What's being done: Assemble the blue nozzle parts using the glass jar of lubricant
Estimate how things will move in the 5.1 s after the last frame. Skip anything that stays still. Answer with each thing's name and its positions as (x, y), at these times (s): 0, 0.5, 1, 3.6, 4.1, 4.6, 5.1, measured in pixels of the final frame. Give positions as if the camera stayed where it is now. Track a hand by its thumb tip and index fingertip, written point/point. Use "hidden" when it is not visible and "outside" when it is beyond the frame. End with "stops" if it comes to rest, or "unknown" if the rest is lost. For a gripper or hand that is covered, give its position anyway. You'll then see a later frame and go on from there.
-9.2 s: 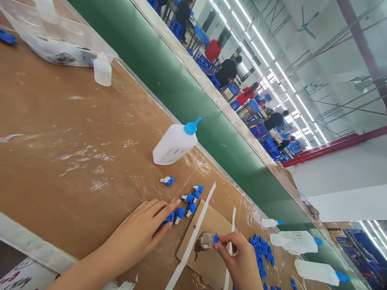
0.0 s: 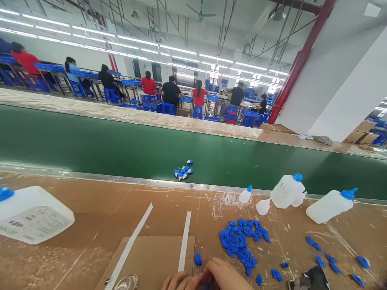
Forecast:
small blue plastic part: (198, 259) (198, 259) (200, 249) hidden hidden hidden hidden
handful of blue plastic parts: hidden (201, 269) hidden (197, 279) (198, 276) (200, 274) (192, 256)
right hand: outside/(198, 284) (200, 280)/(199, 281) (233, 253)/(233, 262) outside/(194, 280) unknown

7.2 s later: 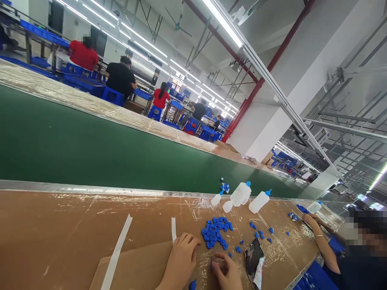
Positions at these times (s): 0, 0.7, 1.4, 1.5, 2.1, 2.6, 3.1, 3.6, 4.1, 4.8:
small blue plastic part: hidden hidden (206, 252) (203, 256) (197, 270) (197, 270) (197, 270) hidden hidden hidden
small blue plastic part: hidden hidden hidden hidden (224, 244) (196, 257) (196, 259) hidden hidden hidden
small blue plastic part: hidden hidden hidden hidden hidden hidden (206, 242) (197, 252) hidden hidden
right hand: (211, 261)/(208, 259) (210, 245)/(208, 246) (209, 247)/(202, 255) (205, 249)/(199, 257) (218, 242)/(214, 240) (199, 257)/(199, 262) (206, 241)/(202, 245) (198, 246)/(196, 255) (201, 244)/(197, 240) (208, 238)/(201, 240)

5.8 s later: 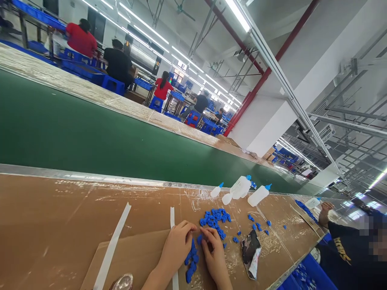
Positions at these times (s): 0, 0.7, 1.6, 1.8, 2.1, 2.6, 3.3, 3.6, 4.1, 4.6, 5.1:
small blue plastic part: hidden hidden (203, 220) (203, 221) (200, 221) (200, 236) hidden hidden hidden hidden hidden
small blue plastic part: hidden hidden hidden hidden hidden hidden (201, 233) (201, 232) (200, 237) (200, 241) (197, 245)
right hand: (204, 240)/(199, 230) (201, 237)/(195, 234) (194, 234)/(189, 233) (206, 222)/(200, 222) (201, 222)/(196, 222) (203, 224)/(197, 227) (202, 233)/(197, 234) (204, 229)/(197, 233) (203, 239)/(195, 235) (202, 237)/(194, 238) (202, 253)/(195, 244)

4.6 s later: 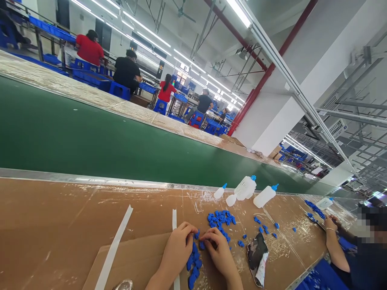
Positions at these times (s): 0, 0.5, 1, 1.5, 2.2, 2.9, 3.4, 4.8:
small blue plastic part: hidden hidden (214, 228) (217, 232) (210, 233) (205, 237) (201, 235) hidden
right hand: (204, 241)/(197, 242) (205, 258)/(197, 248) (213, 231)/(209, 229) (213, 230)/(209, 228) (205, 232)/(203, 232) (208, 241)/(205, 236) (211, 223)/(208, 222) unknown

